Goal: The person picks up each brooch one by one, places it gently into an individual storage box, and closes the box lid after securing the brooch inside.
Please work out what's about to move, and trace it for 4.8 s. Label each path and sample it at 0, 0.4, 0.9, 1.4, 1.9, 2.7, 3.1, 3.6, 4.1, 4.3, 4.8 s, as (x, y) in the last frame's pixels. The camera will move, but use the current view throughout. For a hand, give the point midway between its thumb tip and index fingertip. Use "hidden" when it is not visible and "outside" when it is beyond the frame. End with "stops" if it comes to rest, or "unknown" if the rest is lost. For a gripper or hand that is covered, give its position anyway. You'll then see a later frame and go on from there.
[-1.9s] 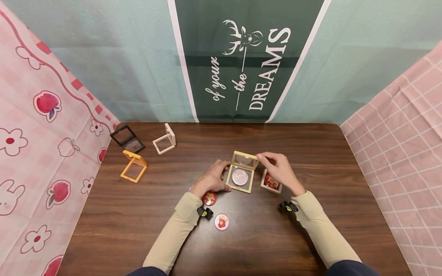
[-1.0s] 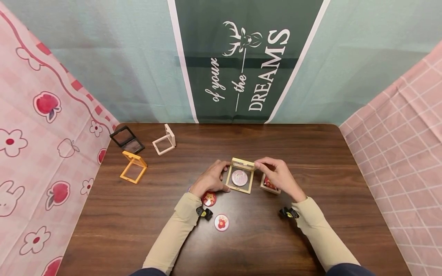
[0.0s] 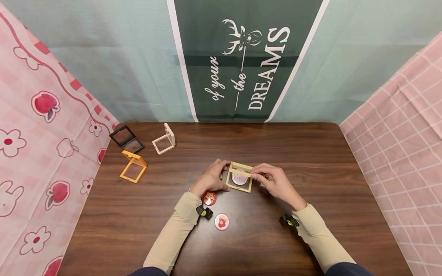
left hand: (235, 177) (235, 177) (235, 177) (235, 177) (236, 178) (238, 176) (238, 176) (237, 175) (216, 170) (203, 163) (164, 150)
right hand: (256, 177) (254, 181) (253, 186) (251, 190) (251, 192) (250, 193) (251, 192) (251, 190) (249, 188) (246, 188) (230, 185)

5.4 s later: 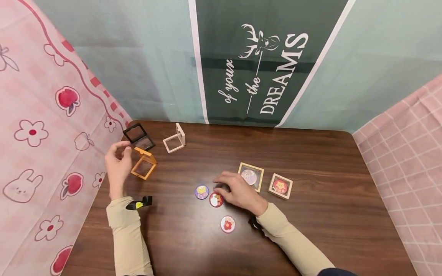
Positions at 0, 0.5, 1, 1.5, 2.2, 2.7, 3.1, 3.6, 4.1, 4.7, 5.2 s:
orange storage box: (144, 163) (145, 163) (145, 163) (146, 164) (147, 168) (151, 170) (157, 173) (166, 178) (174, 181) (188, 176) (200, 170)
purple round brooch: (202, 192) (202, 192) (201, 192) (201, 192) (203, 192) (203, 193) (201, 195) (201, 194) (200, 196) (204, 191) (212, 180)
left hand: (130, 145) (136, 153) (144, 157) (142, 157) (142, 164) (145, 169) (151, 173) (160, 178) (168, 179) (184, 175) (196, 169)
right hand: (217, 188) (204, 189) (201, 192) (202, 194) (204, 192) (205, 190) (205, 191) (206, 190) (204, 191) (208, 187) (216, 177)

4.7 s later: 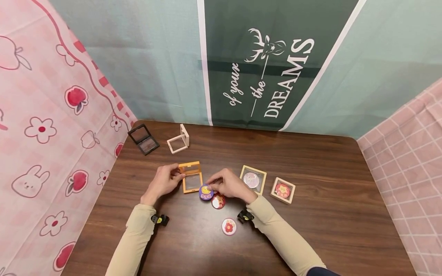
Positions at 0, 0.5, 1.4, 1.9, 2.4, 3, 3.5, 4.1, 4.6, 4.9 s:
orange storage box: (191, 177) (203, 171) (221, 168) (225, 168) stops
purple round brooch: (207, 192) (215, 181) (227, 171) stops
left hand: (187, 176) (199, 170) (217, 165) (221, 164) stops
right hand: (210, 189) (219, 179) (233, 168) (236, 167) (239, 168) stops

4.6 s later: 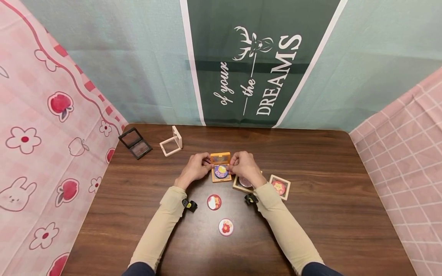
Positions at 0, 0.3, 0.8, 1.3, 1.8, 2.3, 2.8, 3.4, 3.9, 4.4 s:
left hand: (217, 165) (218, 165) (222, 156) (221, 159) (222, 167) (222, 175) (222, 178) (223, 180) stops
right hand: (233, 168) (232, 170) (233, 179) (233, 180) (234, 181) (233, 175) stops

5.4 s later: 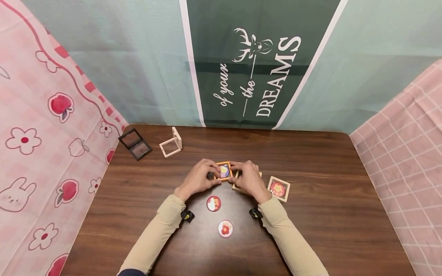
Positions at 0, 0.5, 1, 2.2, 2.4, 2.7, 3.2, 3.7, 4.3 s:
white storage box: (172, 143) (172, 143) (172, 143) (175, 141) (175, 143) (176, 146) (176, 150) (181, 149) (183, 152)
left hand: (224, 182) (210, 168) (182, 146) (176, 137) (177, 138) (178, 140) (180, 144) (178, 147) (179, 151)
right hand: (233, 175) (231, 174) (223, 187) (217, 204) (217, 204) (217, 204) (216, 205) (215, 206) (218, 203)

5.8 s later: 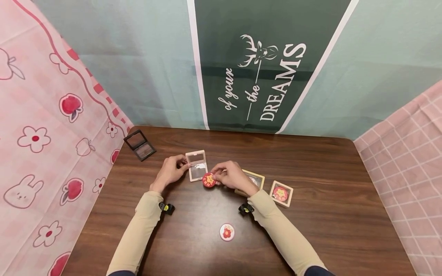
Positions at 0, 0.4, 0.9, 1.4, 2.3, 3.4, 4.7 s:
red brooch with yellow flower: (209, 180) (206, 174) (203, 173) stops
right hand: (215, 177) (212, 171) (210, 169) (209, 169) (209, 169) (207, 185) (214, 181)

